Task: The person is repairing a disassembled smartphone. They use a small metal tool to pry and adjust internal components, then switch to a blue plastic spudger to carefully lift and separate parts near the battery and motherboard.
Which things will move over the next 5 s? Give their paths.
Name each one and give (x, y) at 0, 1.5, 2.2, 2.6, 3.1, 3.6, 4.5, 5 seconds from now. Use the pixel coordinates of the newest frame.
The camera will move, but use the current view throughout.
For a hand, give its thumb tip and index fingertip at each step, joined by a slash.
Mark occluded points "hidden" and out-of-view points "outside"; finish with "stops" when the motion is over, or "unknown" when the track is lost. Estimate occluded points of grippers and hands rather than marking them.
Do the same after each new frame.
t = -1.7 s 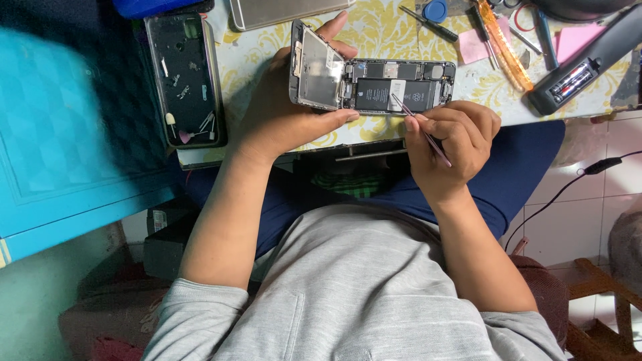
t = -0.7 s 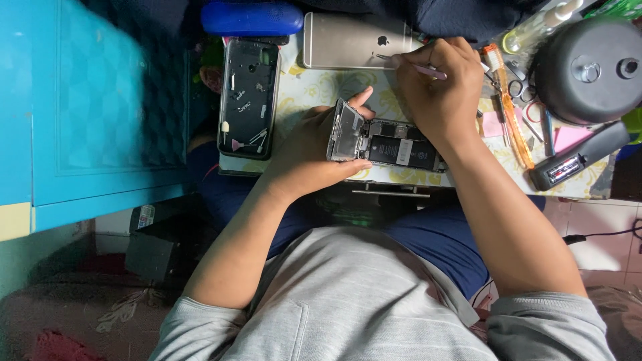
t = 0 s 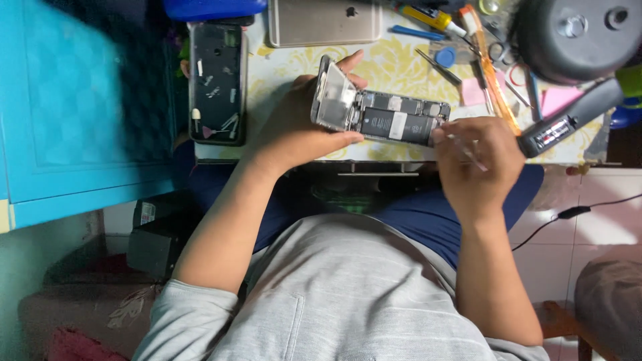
opened smartphone with raised screen: (375, 110) (394, 111) (391, 112) (364, 121) (369, 117) (389, 104) stops
pink metal tweezers: (461, 147) (408, 127) (420, 108) (371, 41) (452, 72) (521, 118) hidden hidden
blue plastic spudger: (418, 33) (418, 33) (418, 33) (418, 33) (418, 33) (418, 33) (418, 33) (440, 15)
small metal connector bracket: hidden (393, 99) (409, 84) (358, 21) stops
left hand: (358, 140)/(359, 56) (373, 135)/(386, 57) (388, 142)/(381, 57) (357, 148)/(346, 67) (363, 142)/(351, 63) (375, 132)/(384, 42) stops
right hand: (440, 125)/(449, 135) (399, 129)/(405, 132) (419, 116)/(423, 125) (370, 45)/(379, 51) (439, 64)/(440, 66) (513, 114)/(507, 102) (456, 36)/(454, 33) (448, 37)/(442, 44)

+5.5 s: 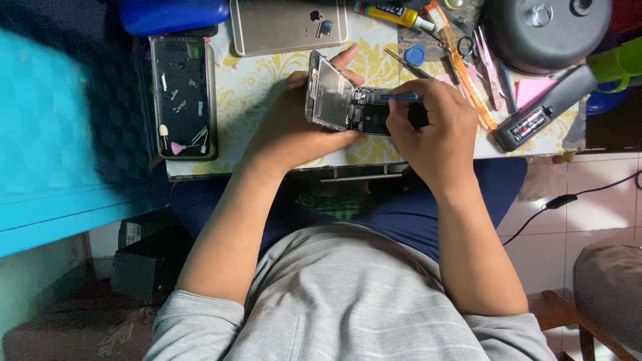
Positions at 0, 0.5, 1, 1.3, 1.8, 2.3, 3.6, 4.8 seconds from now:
blue plastic spudger: (398, 97) (384, 103) (387, 100) (388, 108) (389, 105) (384, 118) (397, 104) (387, 113)
right hand: (400, 100)/(400, 91) (383, 104)/(383, 98) (386, 102)/(389, 97) (382, 107)/(386, 104) (387, 105)/(390, 102) (377, 114)/(382, 110) (390, 105)/(391, 105) (385, 113)/(386, 108)

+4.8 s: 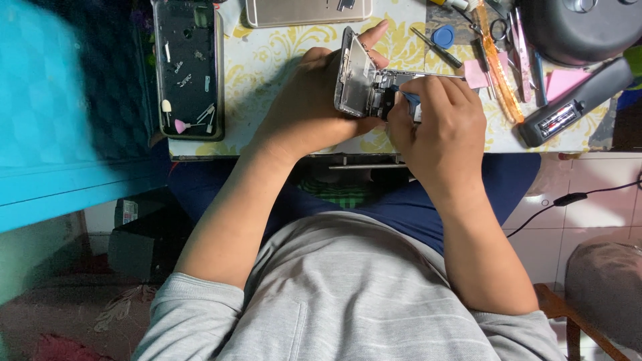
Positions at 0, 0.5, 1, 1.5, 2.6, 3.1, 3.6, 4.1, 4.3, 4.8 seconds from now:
blue plastic spudger: (408, 96) (417, 95) (423, 82) stops
right hand: (405, 97)/(407, 91) (418, 97)/(425, 96) (413, 81)/(418, 77) (410, 82)/(412, 79) (409, 84)/(413, 79) (411, 84)/(417, 82) (409, 85)/(418, 81) (410, 84)/(416, 81) stops

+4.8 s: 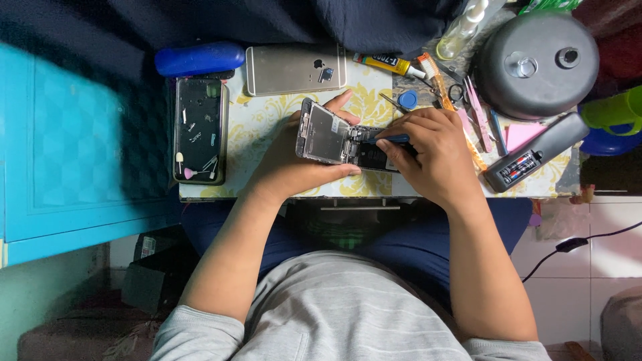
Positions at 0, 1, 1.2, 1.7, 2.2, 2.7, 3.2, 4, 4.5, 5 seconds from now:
blue plastic spudger: (391, 138) (385, 145) (388, 141) (385, 145) (391, 153) (390, 147) stops
right hand: (379, 142)/(384, 138) (377, 147)/(380, 141) (378, 142)/(383, 141) (379, 146)/(380, 141) (382, 144)/(386, 151) (382, 141)/(388, 145) stops

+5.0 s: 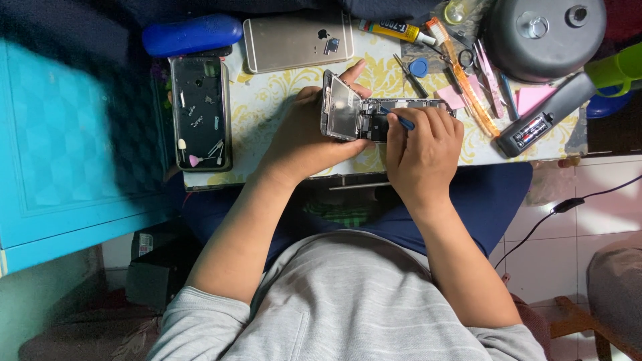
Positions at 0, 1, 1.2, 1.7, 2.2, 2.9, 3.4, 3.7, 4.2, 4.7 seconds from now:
opened smartphone with raised screen: (375, 117) (375, 116) (375, 117) (376, 117) (373, 116) (375, 114) (374, 115) (366, 116) (330, 121) (330, 126)
blue plastic spudger: (398, 118) (400, 118) (400, 117) (400, 117) (396, 116) (400, 116) (458, 109) (445, 127) (376, 118) (367, 127)
left hand: (366, 143)/(363, 64) (367, 145)/(362, 65) (365, 144)/(362, 65) (364, 141)/(362, 63) (366, 141)/(363, 62) (368, 139)/(369, 56) (368, 144)/(365, 57) (359, 150)/(353, 62) (333, 147)/(337, 81) (335, 151)/(337, 75)
right hand: (393, 116)/(396, 113) (394, 114)/(394, 114) (392, 114)/(394, 113) (393, 113)/(393, 111) (391, 113)/(395, 112) (394, 115)/(397, 110) (456, 112)/(451, 99) (438, 127)/(431, 120) (367, 120)/(361, 114) (361, 125)/(360, 120)

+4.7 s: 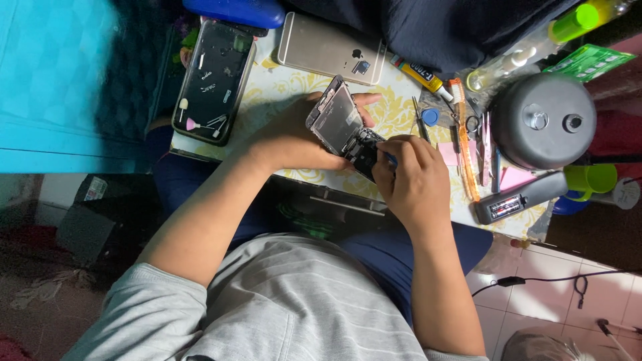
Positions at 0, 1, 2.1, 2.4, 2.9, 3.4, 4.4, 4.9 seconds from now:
opened smartphone with raised screen: (357, 143) (360, 143) (391, 148) stops
blue plastic spudger: (388, 156) (398, 156) (398, 161) (387, 158) (403, 162) (400, 164) (419, 157) (411, 144)
left hand: (353, 168)/(380, 101) (353, 167)/(382, 100) (382, 170)/(385, 133) (383, 177)/(384, 137) stops
right hand: (383, 153)/(383, 148) (396, 149)/(393, 148) (394, 158)/(398, 151) (387, 159)/(392, 156) (399, 158)/(400, 154) (397, 159)/(398, 153) (414, 152)/(414, 149) (419, 151)/(416, 145)

